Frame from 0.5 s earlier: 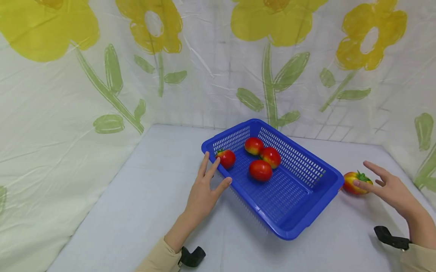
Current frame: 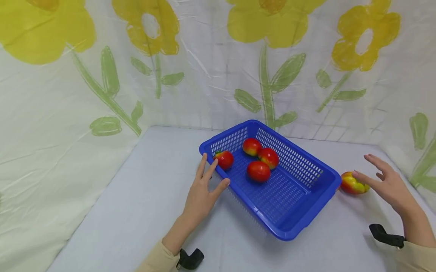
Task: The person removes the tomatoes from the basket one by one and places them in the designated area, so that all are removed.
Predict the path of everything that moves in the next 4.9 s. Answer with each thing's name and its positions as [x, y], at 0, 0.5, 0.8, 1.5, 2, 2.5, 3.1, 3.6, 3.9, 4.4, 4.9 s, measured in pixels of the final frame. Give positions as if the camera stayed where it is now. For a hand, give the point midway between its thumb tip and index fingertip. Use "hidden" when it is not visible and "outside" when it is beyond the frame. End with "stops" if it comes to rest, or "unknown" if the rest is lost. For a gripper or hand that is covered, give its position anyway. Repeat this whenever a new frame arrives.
right hand: [358, 163] [332, 144] [292, 130] [234, 133] [226, 146] [223, 152] [224, 157] [225, 162] [225, 163] [225, 162] [226, 159]

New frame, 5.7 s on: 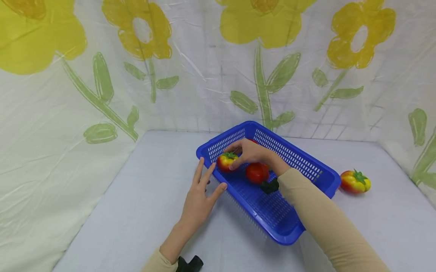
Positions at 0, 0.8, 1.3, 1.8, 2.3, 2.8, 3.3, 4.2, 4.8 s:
red and yellow tomato with green stem: [228, 162] [229, 161] [229, 160] [230, 158] [231, 154] [236, 152] [238, 152] [259, 155] [273, 157]
right hand: [224, 161] [224, 160] [224, 159] [225, 157] [226, 152] [231, 151] [234, 151] [254, 155] [267, 158]

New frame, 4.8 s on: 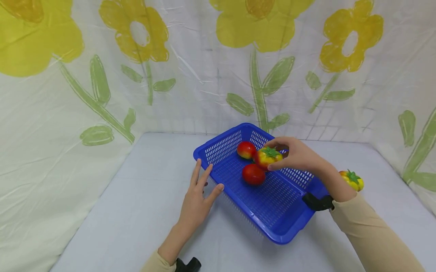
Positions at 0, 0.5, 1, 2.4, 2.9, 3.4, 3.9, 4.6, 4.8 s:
red and yellow tomato with green stem: [268, 158] [279, 156] [288, 157] [327, 159] [344, 160] [364, 162] [374, 167] [382, 177] [382, 177]
right hand: [263, 159] [273, 156] [282, 155] [323, 157] [341, 157] [359, 158] [369, 161] [384, 169] [384, 170]

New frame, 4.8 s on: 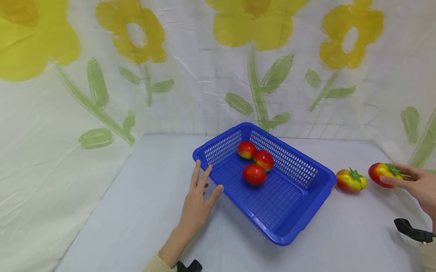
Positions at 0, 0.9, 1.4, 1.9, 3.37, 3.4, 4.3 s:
red and yellow tomato with green stem: [385, 175] [378, 180] stops
right hand: [387, 168] [379, 174] [378, 174] [378, 174] [386, 167] [387, 166] [392, 146]

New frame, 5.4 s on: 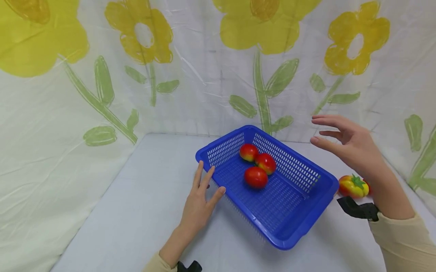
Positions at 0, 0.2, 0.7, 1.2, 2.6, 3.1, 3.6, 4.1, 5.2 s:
red and yellow tomato with green stem: [256, 178] [256, 178] [256, 178] [256, 178] [243, 169] [241, 169] [238, 172] [237, 172] [239, 167]
right hand: [310, 132] [292, 127] [259, 129] [248, 157] [238, 164] [234, 164] [235, 169] [231, 169] [233, 164]

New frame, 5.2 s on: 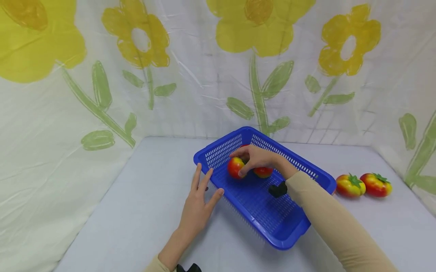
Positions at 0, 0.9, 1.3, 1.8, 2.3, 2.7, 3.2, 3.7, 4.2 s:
red and yellow tomato with green stem: [237, 168] [238, 163] [237, 161] [241, 155] [242, 151] [247, 149] [255, 152] [267, 156] [294, 159]
right hand: [231, 165] [233, 162] [232, 161] [235, 155] [237, 151] [241, 149] [248, 152] [261, 156] [288, 158]

